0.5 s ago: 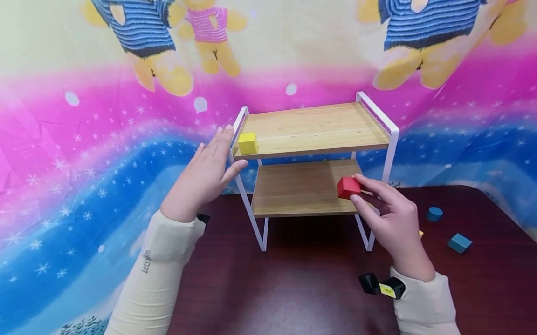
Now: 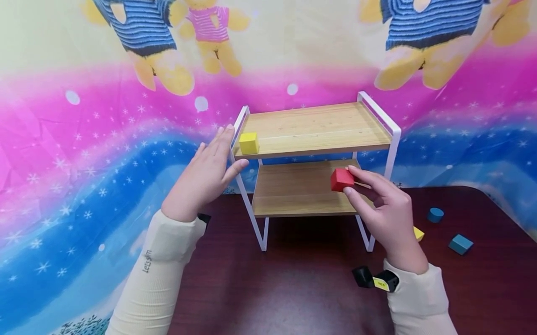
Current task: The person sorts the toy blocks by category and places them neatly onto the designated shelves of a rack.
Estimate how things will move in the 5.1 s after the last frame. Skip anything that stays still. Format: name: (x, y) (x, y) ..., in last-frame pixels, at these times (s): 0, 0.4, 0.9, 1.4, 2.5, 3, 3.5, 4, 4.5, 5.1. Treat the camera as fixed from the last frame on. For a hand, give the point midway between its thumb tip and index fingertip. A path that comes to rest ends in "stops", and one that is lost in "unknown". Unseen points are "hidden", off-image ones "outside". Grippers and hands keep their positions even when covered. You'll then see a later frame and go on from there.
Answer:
red cube: (341, 180) (338, 174) (334, 168) (326, 159) (320, 141) (308, 137) (299, 137) (291, 137) (283, 138) (280, 141)
right hand: (351, 180) (347, 173) (342, 167) (336, 157) (329, 138) (317, 133) (307, 133) (297, 133) (289, 133) (285, 136)

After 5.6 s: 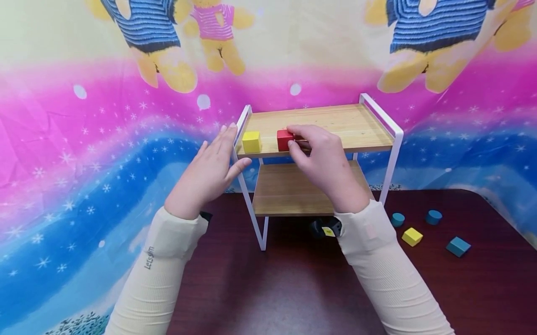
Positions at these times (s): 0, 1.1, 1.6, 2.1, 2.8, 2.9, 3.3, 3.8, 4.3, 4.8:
right hand: (290, 135) (294, 133) (302, 139) (317, 154) (338, 179) (341, 181) (363, 187) (387, 193) (405, 196) (416, 202)

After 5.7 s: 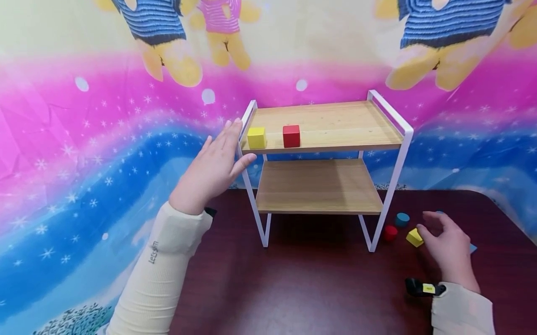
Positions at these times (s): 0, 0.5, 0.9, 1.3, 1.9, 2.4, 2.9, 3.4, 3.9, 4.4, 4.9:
yellow cube: (415, 237) (415, 237) (418, 236) (418, 236) (416, 236) (416, 236) (417, 236) (417, 234) (418, 230) (419, 227) (418, 223)
right hand: (427, 219) (425, 227) (424, 231) (425, 233) (424, 235) (424, 235) (424, 234) (424, 232) (424, 229) (422, 225) (422, 223)

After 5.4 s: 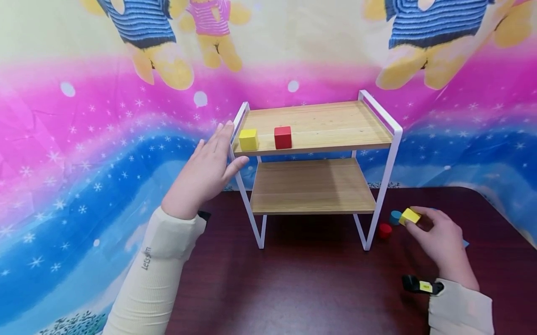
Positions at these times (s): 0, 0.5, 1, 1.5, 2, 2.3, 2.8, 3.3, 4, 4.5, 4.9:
yellow cube: (409, 218) (412, 214) (409, 213) (408, 213) (408, 210) (409, 209) (409, 206) (402, 205) (398, 200) (389, 199) (380, 198)
right hand: (415, 217) (415, 213) (413, 212) (413, 210) (412, 208) (412, 207) (412, 203) (407, 201) (404, 197) (396, 197) (386, 198)

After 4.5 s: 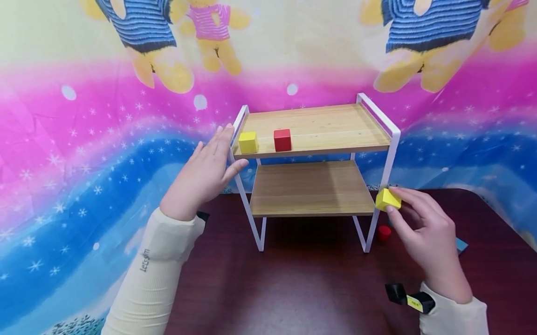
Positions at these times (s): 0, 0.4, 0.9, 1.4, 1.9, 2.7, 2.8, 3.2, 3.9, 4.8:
yellow cube: (388, 200) (379, 199) (366, 192) (358, 179) (353, 166) (342, 147) (341, 146) (335, 138) (326, 134) (319, 135)
right hand: (394, 198) (384, 199) (371, 192) (363, 178) (357, 165) (347, 146) (345, 144) (340, 136) (326, 128) (319, 132)

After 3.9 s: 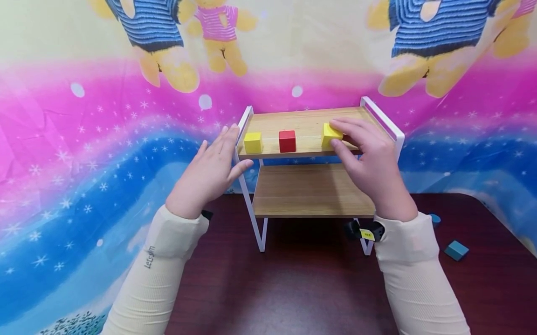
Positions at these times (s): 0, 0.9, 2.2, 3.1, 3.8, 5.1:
right hand: (333, 131) (325, 134) (328, 135) (336, 139) (356, 159) (406, 197)

